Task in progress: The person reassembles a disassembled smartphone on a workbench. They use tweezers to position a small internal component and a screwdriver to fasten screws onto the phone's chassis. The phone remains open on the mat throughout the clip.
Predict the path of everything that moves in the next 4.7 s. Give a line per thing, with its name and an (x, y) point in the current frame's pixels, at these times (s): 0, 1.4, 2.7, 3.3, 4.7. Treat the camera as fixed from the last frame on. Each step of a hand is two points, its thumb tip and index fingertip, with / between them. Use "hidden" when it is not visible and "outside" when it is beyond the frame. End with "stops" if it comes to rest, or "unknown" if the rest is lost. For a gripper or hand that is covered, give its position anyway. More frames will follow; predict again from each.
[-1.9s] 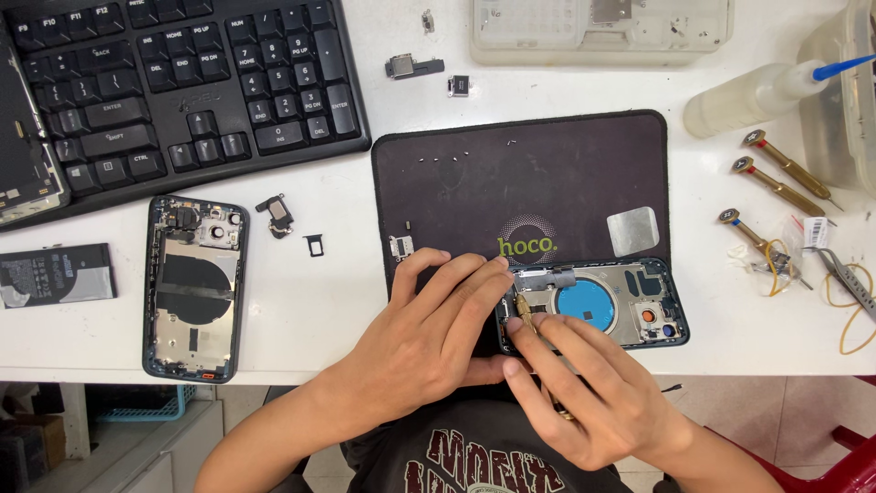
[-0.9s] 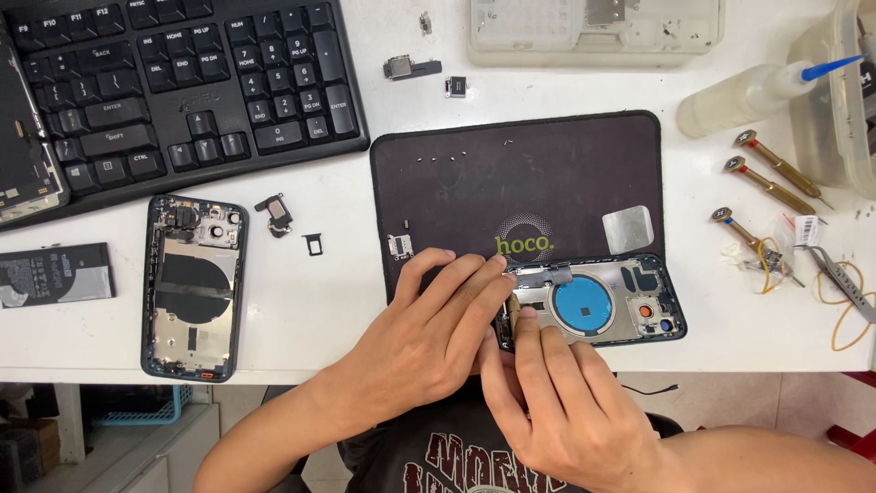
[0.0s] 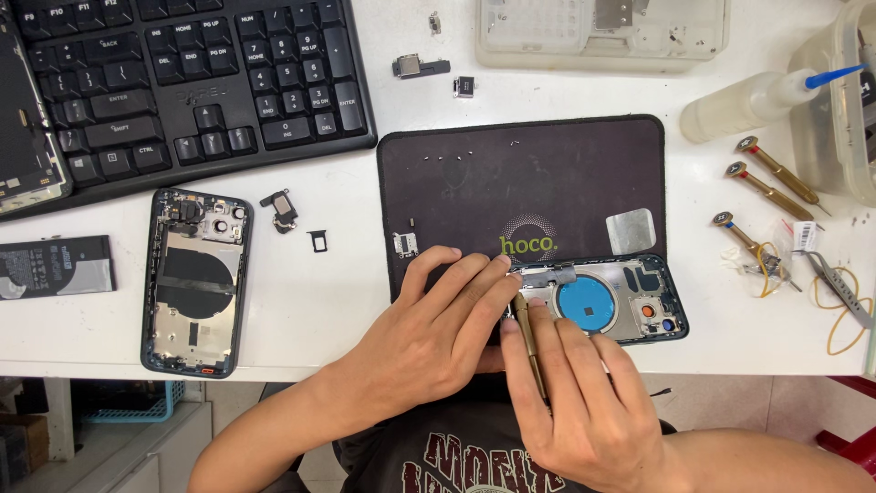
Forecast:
phone chassis with blue disc: (593, 303) (596, 308) (592, 314) (580, 318) (578, 302)
gold precision screwdriver: (532, 351) hidden hidden (721, 387) (721, 311)
left hand: (519, 350)/(507, 277) (495, 323)/(510, 275) (497, 355)/(514, 285) (507, 374)/(518, 261) (509, 361)/(490, 287)
right hand: (520, 352)/(513, 317) (508, 366)/(510, 335) (496, 370)/(495, 337) (736, 387)/(770, 340) (745, 280)/(720, 252)

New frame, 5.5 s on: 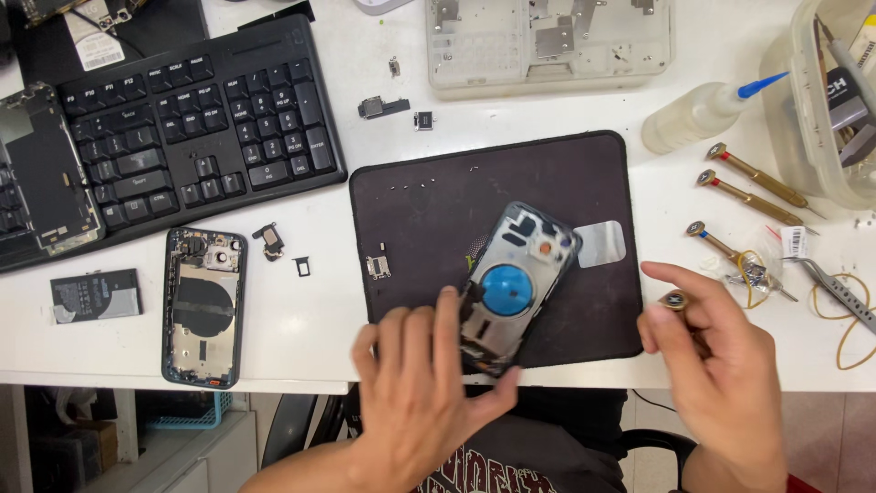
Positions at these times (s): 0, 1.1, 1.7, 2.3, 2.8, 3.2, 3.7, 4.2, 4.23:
phone chassis with blue disc: (513, 288) (528, 265) (528, 267) (497, 294) (509, 315) (510, 316) (501, 314) stops
gold precision screwdriver: (688, 326) (585, 362) (613, 371) (639, 237) (541, 134) (553, 161) (529, 290) (513, 292) (513, 292)
tiny screw: (474, 168) (474, 168) (474, 168) (474, 168) (474, 168) (483, 199) (462, 304) stops
left hand: (511, 373)/(444, 299) (503, 369)/(518, 333) (524, 385)/(534, 328) (453, 356)/(456, 247) (471, 362)/(469, 296) (454, 331)/(449, 304) (458, 314)/(451, 300) stops
right hand: (654, 310)/(655, 267) (559, 364)/(549, 336) (588, 374)/(575, 333) (730, 220)/(643, 210) (521, 143)/(553, 85) (538, 173)/(576, 97) (519, 301)/(551, 233) (505, 305)/(527, 234) (505, 305)/(527, 235)

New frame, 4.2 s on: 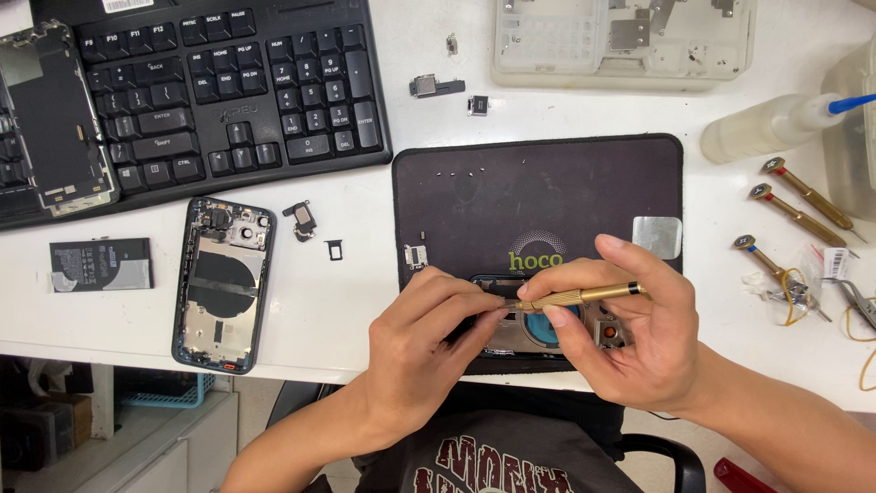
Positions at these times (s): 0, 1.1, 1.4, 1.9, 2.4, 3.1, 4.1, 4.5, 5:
gold precision screwdriver: (575, 297) (548, 322) (548, 315) stops
tiny screw: (504, 307) (473, 325) (474, 314) (476, 313) (476, 313) (473, 315) hidden hidden hidden
left hand: (500, 315)/(498, 300) (483, 375)/(477, 272) (486, 374)/(478, 276) stops
right hand: (557, 310)/(605, 238) (546, 338)/(547, 316) (539, 331)/(540, 312) (540, 331)/(540, 307) (539, 333)/(538, 306) (539, 335)/(531, 312) (542, 329)/(530, 284) (549, 331)/(525, 286) (538, 328)/(524, 288)

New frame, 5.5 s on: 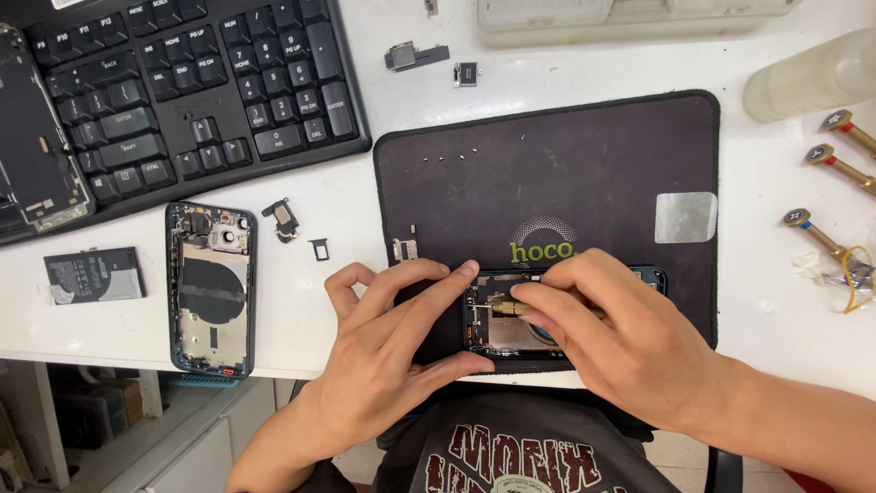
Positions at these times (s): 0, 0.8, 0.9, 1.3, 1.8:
gold precision screwdriver: (547, 310) (543, 307) (545, 309) (615, 213) (620, 162)
right hand: (532, 324)/(524, 287) (523, 318)/(530, 296) (526, 324)/(531, 300) (611, 226)/(622, 206) (602, 162)/(609, 142)

